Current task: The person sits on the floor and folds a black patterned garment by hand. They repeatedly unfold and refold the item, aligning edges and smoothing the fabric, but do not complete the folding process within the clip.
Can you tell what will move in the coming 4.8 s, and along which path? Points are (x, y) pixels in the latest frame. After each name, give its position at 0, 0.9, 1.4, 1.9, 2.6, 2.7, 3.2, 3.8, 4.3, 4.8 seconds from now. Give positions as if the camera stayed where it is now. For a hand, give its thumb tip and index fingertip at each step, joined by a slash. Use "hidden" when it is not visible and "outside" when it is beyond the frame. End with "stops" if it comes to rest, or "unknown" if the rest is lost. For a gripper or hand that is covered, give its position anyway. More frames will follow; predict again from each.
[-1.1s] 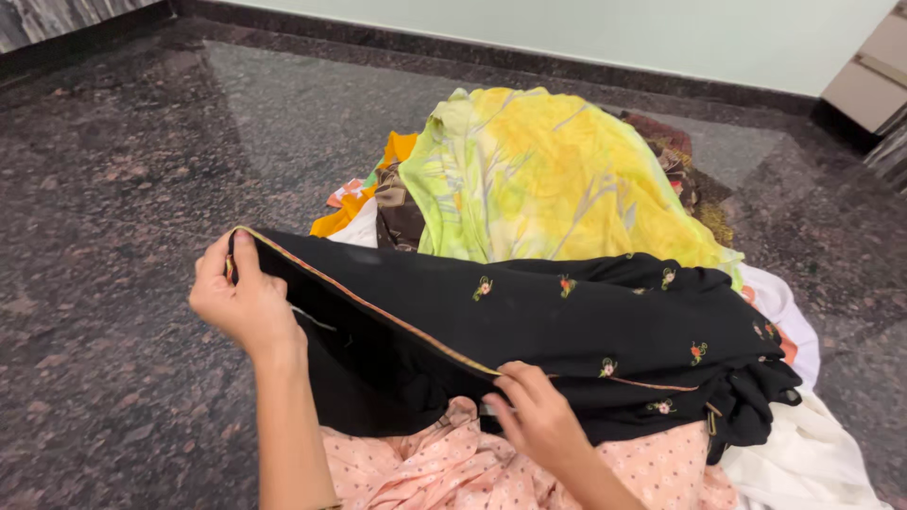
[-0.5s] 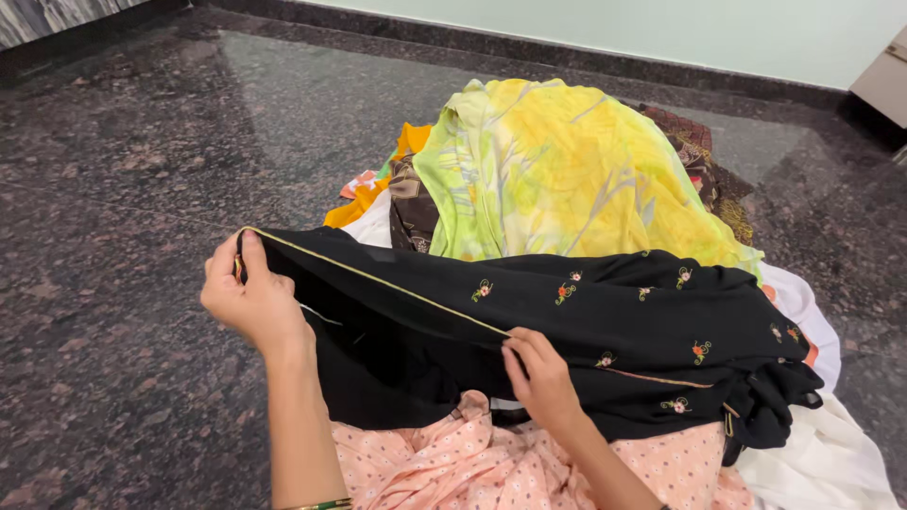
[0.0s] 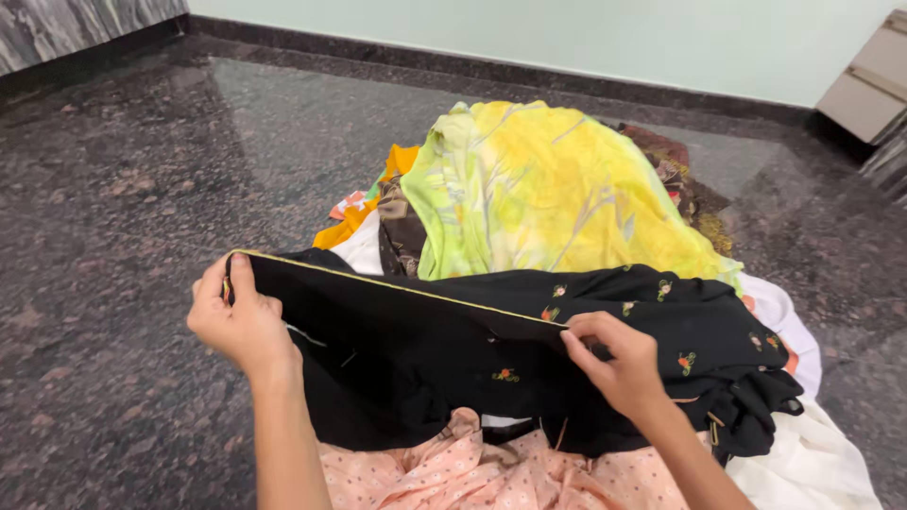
black embroidered garment with gold trim: (503, 361) (500, 363) (512, 355) (470, 270) (452, 261) (480, 290) (494, 340) (493, 353) (497, 357) (497, 346)
left hand: (242, 257)/(249, 255) (272, 230)/(264, 220) (514, 278)/(520, 285) (152, 47)/(166, 60) outside (293, 94)/(302, 102) (450, 236)/(453, 222) (360, 251)/(360, 241) (340, 259)/(344, 253) (381, 145)/(386, 143)
right hand: (569, 337)/(575, 334) (544, 321)/(534, 317) (507, 280)/(511, 270) (719, 244)/(717, 235) (732, 312)/(729, 271) (792, 312)/(811, 297) (552, 331)/(573, 308) (578, 307)/(587, 297) (592, 303)/(596, 291) (558, 366)/(566, 359)

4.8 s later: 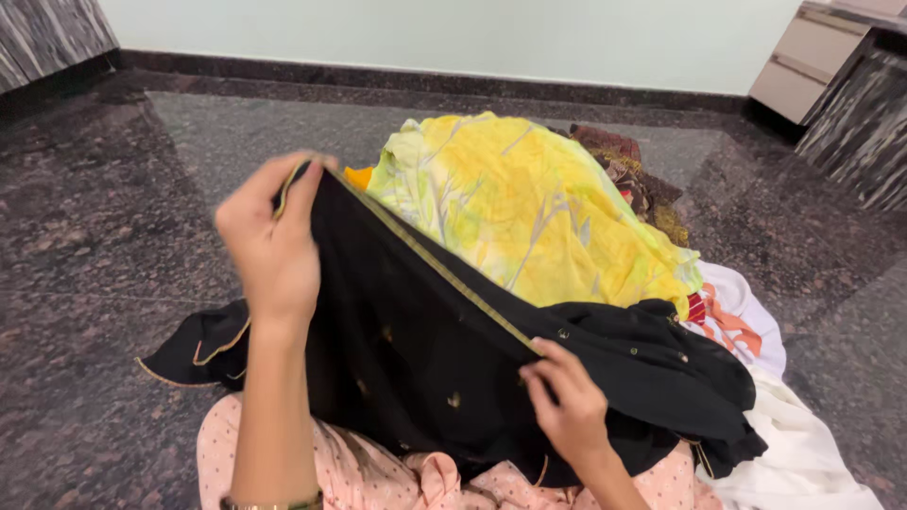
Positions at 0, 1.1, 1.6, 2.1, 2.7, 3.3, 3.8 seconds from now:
black embroidered garment with gold trim: (461, 361) (442, 338) (449, 376) (448, 385) (448, 370) (446, 376) (467, 385)
left hand: (313, 168)/(319, 165) (246, 133)/(255, 137) (227, 224)/(235, 224) (181, 238)/(191, 238) (165, 281)/(171, 275) (157, 276)/(161, 270) (485, 313)/(497, 320)
right hand: (528, 372)/(534, 364) (530, 312)/(546, 299) (479, 364)/(476, 356) (489, 356)/(486, 350) (560, 309)/(565, 301) (559, 306)/(561, 296) (486, 304)/(480, 305)

